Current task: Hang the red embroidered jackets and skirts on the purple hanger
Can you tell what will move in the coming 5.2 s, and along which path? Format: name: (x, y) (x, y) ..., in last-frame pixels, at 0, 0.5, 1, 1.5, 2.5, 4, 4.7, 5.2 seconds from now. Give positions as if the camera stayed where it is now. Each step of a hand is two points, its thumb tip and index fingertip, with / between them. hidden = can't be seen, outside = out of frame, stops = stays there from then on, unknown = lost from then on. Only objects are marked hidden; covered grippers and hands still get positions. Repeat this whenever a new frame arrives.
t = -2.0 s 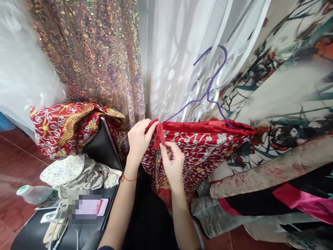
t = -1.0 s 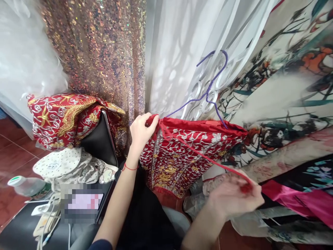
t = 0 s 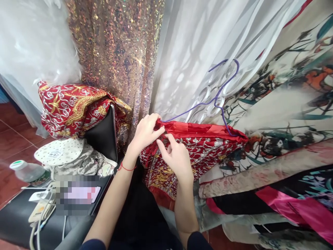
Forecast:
red embroidered skirt: (195, 154) (190, 151) (188, 148) (194, 150) (192, 149) (200, 150) (193, 149) (185, 151)
left hand: (161, 127)/(160, 124) (157, 133)/(161, 123) (147, 129)/(161, 121) (167, 130)/(160, 124) (166, 124)/(168, 118) (180, 124)/(162, 126) (179, 123)/(165, 125) (154, 115)/(155, 112)
right hand: (158, 141)/(161, 139) (161, 139)/(160, 138) (177, 153)/(175, 154) (170, 142)/(169, 142) (159, 131)/(157, 133) (162, 131)/(160, 133) (151, 158)/(151, 164) (236, 134)/(246, 129)

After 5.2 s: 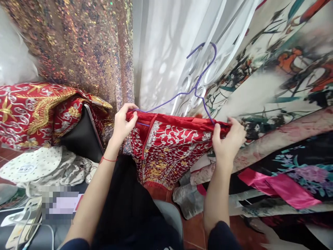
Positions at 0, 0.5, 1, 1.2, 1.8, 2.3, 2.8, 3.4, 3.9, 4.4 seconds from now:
red embroidered skirt: (172, 147) (158, 156) (159, 160) (158, 160) (160, 167) (154, 171) (155, 183) (158, 175) (141, 167) (92, 153)
purple wire hanger: (195, 90) (195, 90) (183, 89) (182, 90) (185, 90) stops
left hand: (135, 113)/(136, 110) (119, 122)/(120, 121) (162, 158)/(156, 149) (156, 146)/(149, 147) (153, 160)/(146, 160) (143, 160)/(137, 164) (149, 169)/(151, 163) (155, 132)/(157, 135) (133, 123)/(132, 122) (63, 95)/(66, 95)
right hand: (218, 125)/(227, 119) (196, 147)/(200, 145) (199, 145)/(200, 147) (200, 143)/(199, 149) (195, 139)/(193, 139) (167, 168)/(174, 148) (154, 172)/(153, 165) (163, 135)/(160, 142) (156, 141)/(150, 134) unknown

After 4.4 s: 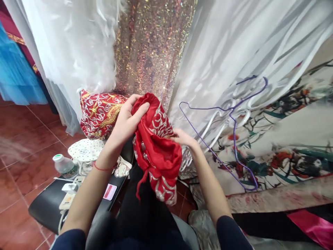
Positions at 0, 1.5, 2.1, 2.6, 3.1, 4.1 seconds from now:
red embroidered skirt: (157, 147) (104, 121) (109, 119) (115, 125) (115, 128) (182, 144)
left hand: (151, 105)/(149, 104) (95, 135)/(94, 134) (96, 136)/(97, 135) (104, 140)/(104, 139) (100, 142)/(100, 141) (174, 151)/(174, 151)

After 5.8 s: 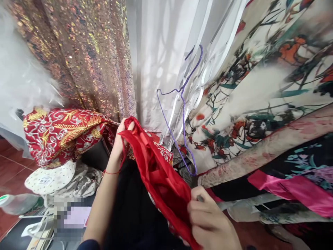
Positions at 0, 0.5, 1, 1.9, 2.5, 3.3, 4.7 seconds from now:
red embroidered skirt: (159, 177) (172, 170) (175, 166) (181, 157) (170, 155) (171, 155) (177, 148)
left hand: (135, 124)/(134, 127) (158, 115)/(156, 120) (154, 119)/(150, 124) (151, 134)/(149, 137) (148, 143)/(143, 132) (118, 112)/(120, 118) (124, 109)/(123, 115)
right hand: (186, 220)/(195, 239) (195, 194)/(193, 194) (205, 178)/(205, 177) (227, 142)/(222, 135) (194, 124)/(189, 119) (201, 131)/(201, 132) (237, 120)/(235, 127)

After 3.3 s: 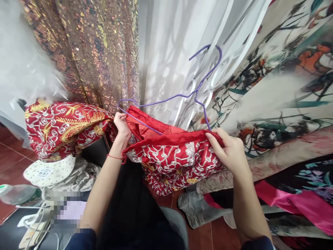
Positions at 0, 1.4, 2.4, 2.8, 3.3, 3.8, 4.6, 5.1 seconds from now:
red embroidered skirt: (173, 157) (180, 151) (177, 156) (174, 153) (179, 152) (188, 150) (183, 155) (184, 150)
left hand: (121, 109)/(123, 115) (128, 106)/(127, 112) (143, 127)/(137, 124) (128, 109)/(130, 114) (130, 104)/(133, 105) unknown
right hand: (206, 135)/(206, 136) (245, 127)/(242, 134) (205, 140)/(219, 146) (209, 142)/(210, 142) (218, 147)/(217, 147) (271, 141)/(254, 143) (173, 135)/(172, 136) (177, 112)/(168, 115)

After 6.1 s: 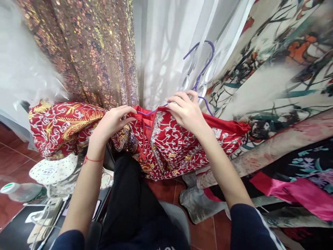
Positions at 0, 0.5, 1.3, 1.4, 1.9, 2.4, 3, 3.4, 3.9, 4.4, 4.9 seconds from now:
red embroidered skirt: (180, 144) (177, 138) (173, 145) (175, 143) (179, 139) (184, 138) (186, 139) stops
left hand: (136, 119)/(139, 115) (141, 100)/(140, 99) (158, 107)/(158, 106) (158, 107)/(158, 107) (159, 109)/(158, 108) (159, 112)/(159, 112) (161, 115)/(161, 114) stops
right hand: (171, 107)/(164, 110) (171, 96)/(163, 95) (161, 106)/(161, 104) (163, 120)/(162, 118) (147, 140)/(147, 141) (147, 142)/(148, 146) (147, 150)/(148, 153) (149, 151)/(149, 151) (149, 153)/(149, 154) (150, 152)/(151, 153) (150, 155)/(149, 157)

